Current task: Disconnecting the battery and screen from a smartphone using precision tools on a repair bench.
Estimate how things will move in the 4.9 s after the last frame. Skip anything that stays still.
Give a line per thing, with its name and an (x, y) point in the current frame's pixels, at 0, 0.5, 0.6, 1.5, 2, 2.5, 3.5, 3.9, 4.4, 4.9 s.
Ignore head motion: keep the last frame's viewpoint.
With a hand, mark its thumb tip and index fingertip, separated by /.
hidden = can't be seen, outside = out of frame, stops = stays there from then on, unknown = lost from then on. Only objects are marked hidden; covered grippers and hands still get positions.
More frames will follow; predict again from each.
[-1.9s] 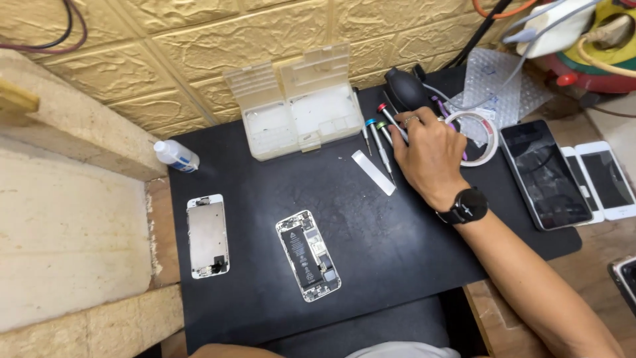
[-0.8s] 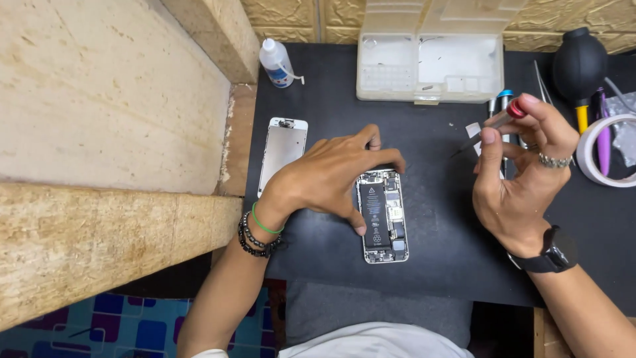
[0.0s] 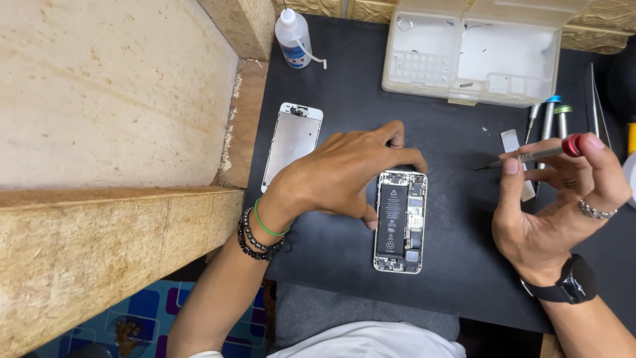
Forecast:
red-capped precision screwdriver: (532, 156) (533, 156) (533, 157) (535, 155) (537, 156) (537, 155) (533, 154) (544, 175) (487, 190) (549, 175)
opened smartphone body with exposed battery: (400, 222) (401, 222) (401, 221) (406, 221) (409, 210) (413, 202) (405, 196) stops
left hand: (372, 234)/(419, 173) (374, 243)/(419, 172) (373, 243)/(419, 172) (397, 286)/(400, 180) (400, 262)/(417, 163) (403, 255)/(428, 163) (398, 177)/(417, 144) (392, 130)/(393, 143) (410, 132)/(393, 130) (403, 115)/(396, 120)
right hand: (516, 156)/(580, 142) (511, 156)/(588, 139) (512, 156)/(586, 138) (506, 152)/(584, 136) (507, 154)/(587, 138) (507, 154)/(592, 139) (502, 155)/(585, 137) (506, 171)/(544, 175) (469, 188)/(535, 189) (517, 169)/(622, 160)

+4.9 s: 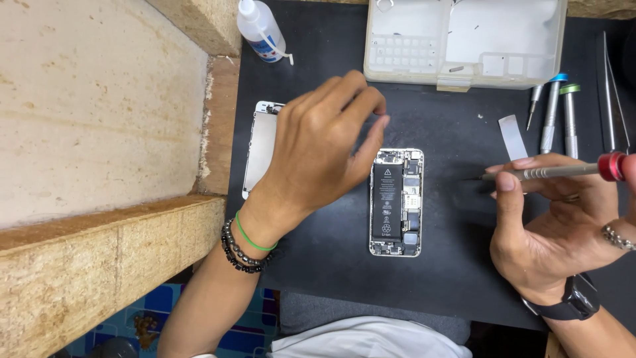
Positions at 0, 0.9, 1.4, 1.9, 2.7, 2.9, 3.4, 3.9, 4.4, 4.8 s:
red-capped precision screwdriver: (547, 173) (523, 188) (505, 192) (506, 196) (475, 153) (468, 151) (464, 151) (464, 157) (445, 168) (442, 172)
left hand: (380, 113)/(371, 119) (402, 164)/(379, 157) (360, 144)/(368, 159) (353, 156)/(366, 158) (340, 146)/(364, 146) (340, 145)/(370, 142) (342, 143)/(373, 143) (341, 140)/(364, 144) (342, 140)/(360, 145) (341, 138)/(359, 144)
right hand: (512, 164)/(631, 157) (483, 184)/(595, 178) (471, 187)/(541, 178) (469, 192)/(570, 181) (443, 156)/(529, 152) (440, 156)/(510, 146) (445, 157)/(501, 135) (438, 165)/(521, 146) (422, 176)/(500, 158) (425, 171)/(495, 163)

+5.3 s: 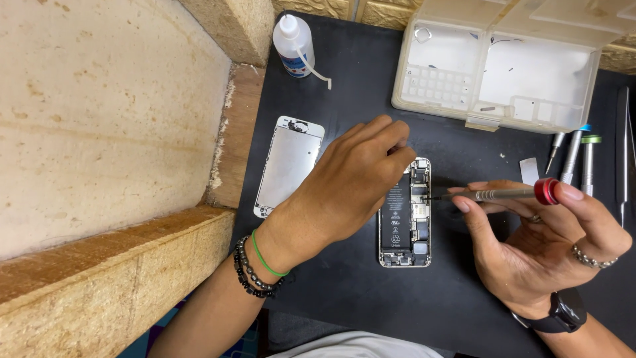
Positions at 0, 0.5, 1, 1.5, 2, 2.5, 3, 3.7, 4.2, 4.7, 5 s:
red-capped precision screwdriver: (491, 195) (516, 191) (476, 217) (466, 219) (464, 223) (613, 140) (617, 151) (602, 163) stops
green-capped precision screwdriver: (588, 177) (588, 177) (588, 177) (588, 177) (588, 177) (588, 177) (588, 177) (595, 183) (602, 175) (520, 172) (525, 188)
left hand: (366, 163)/(388, 176) (366, 164)/(387, 176) (363, 164)/(388, 175) (361, 166)/(387, 176) (364, 165)/(388, 177) (364, 165)/(386, 177) (366, 167)/(401, 172) (364, 166)/(397, 172) (359, 166)/(389, 176) (360, 169)/(385, 180) (357, 168)/(384, 181)
right hand: (459, 191)/(536, 184) (481, 184)/(594, 181) (441, 212)/(543, 219) (438, 224)/(526, 220) (443, 222)/(521, 228) (588, 147)/(585, 152) (603, 163)/(632, 111) (600, 181)/(613, 146) (587, 178)/outside (509, 182)/(562, 146) (515, 190)/(581, 180)

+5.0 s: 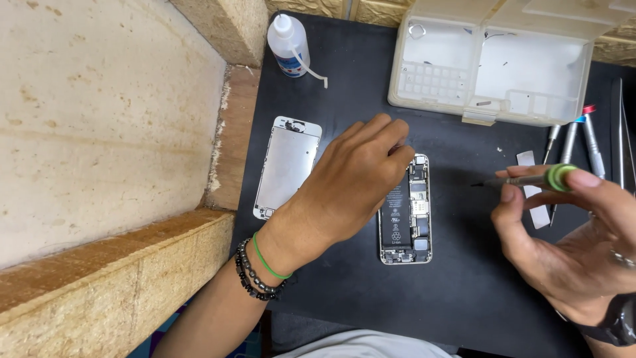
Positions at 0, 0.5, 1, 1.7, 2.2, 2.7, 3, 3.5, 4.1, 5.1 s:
green-capped precision screwdriver: (523, 181) (502, 201) (470, 214) (450, 224) (455, 233) (456, 231) (457, 226) (459, 221) (472, 217) (585, 157)
left hand: (355, 166)/(382, 178) (357, 160)/(380, 179) (369, 157)/(381, 179) (365, 159)/(383, 179) (361, 163)/(383, 178) (361, 165)/(384, 178) (363, 164)/(383, 179) (364, 163)/(384, 178) (364, 162)/(384, 177) (361, 167)/(386, 179)
right hand: (513, 184)/(577, 171) (486, 199)/(578, 188) (453, 218)/(529, 217) (430, 228)/(487, 228) (429, 232)/(500, 237) (434, 236)/(508, 235) (434, 233)/(507, 228) (436, 227)/(506, 222) (447, 218)/(531, 209) (533, 162)/outside

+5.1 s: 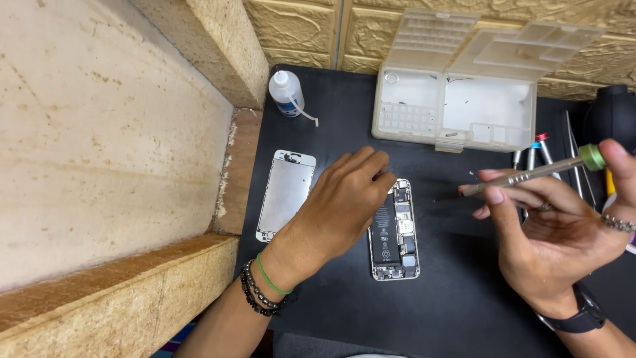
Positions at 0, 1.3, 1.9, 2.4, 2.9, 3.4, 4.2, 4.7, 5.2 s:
green-capped precision screwdriver: (522, 177) (501, 64) (485, 67) (484, 68) (482, 68) (492, 62) (445, 219) (450, 248) (438, 260)
left hand: (351, 192)/(372, 201) (395, 152)/(403, 115) (428, 162)/(423, 106) (426, 156)/(426, 105) (422, 153)/(425, 104) (418, 149)/(422, 103) (351, 155)/(379, 137) (355, 162)/(384, 143) (357, 165)/(386, 146)
right hand: (492, 183)/(613, 147) (477, 71)/(579, 15) (458, 76)/(544, 21) (457, 75)/(542, 22) (454, 77)/(538, 22) (466, 67)/(562, 10) (421, 228)/(482, 208) (430, 253)/(503, 251) (415, 262)/(473, 260)

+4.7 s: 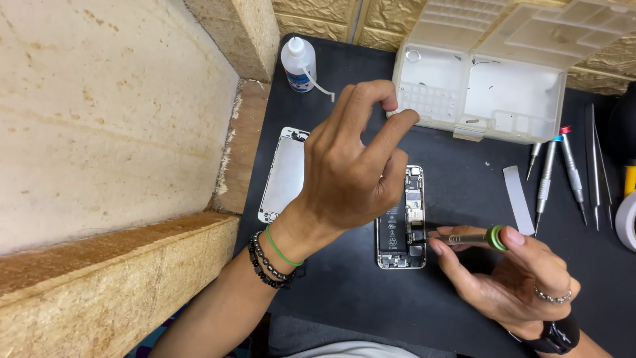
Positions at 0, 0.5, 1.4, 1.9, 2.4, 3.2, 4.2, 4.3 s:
green-capped precision screwdriver: (460, 239) (450, 251) (450, 261) (449, 263) (456, 252) (456, 250) (552, 169) (582, 135)
left hand: (373, 141)/(407, 121) (374, 145)/(409, 125) (371, 141)/(405, 123) (372, 141)/(404, 123) (370, 139)/(403, 124) (371, 139)/(403, 121) (378, 139)/(416, 113) (382, 137)/(421, 111)
right hand: (437, 243)/(518, 245) (424, 251)/(491, 252) (435, 259)/(489, 268) (425, 265)/(490, 272) (440, 254)/(498, 256) (435, 261)/(500, 251) (515, 176)/outside (542, 142)/outside

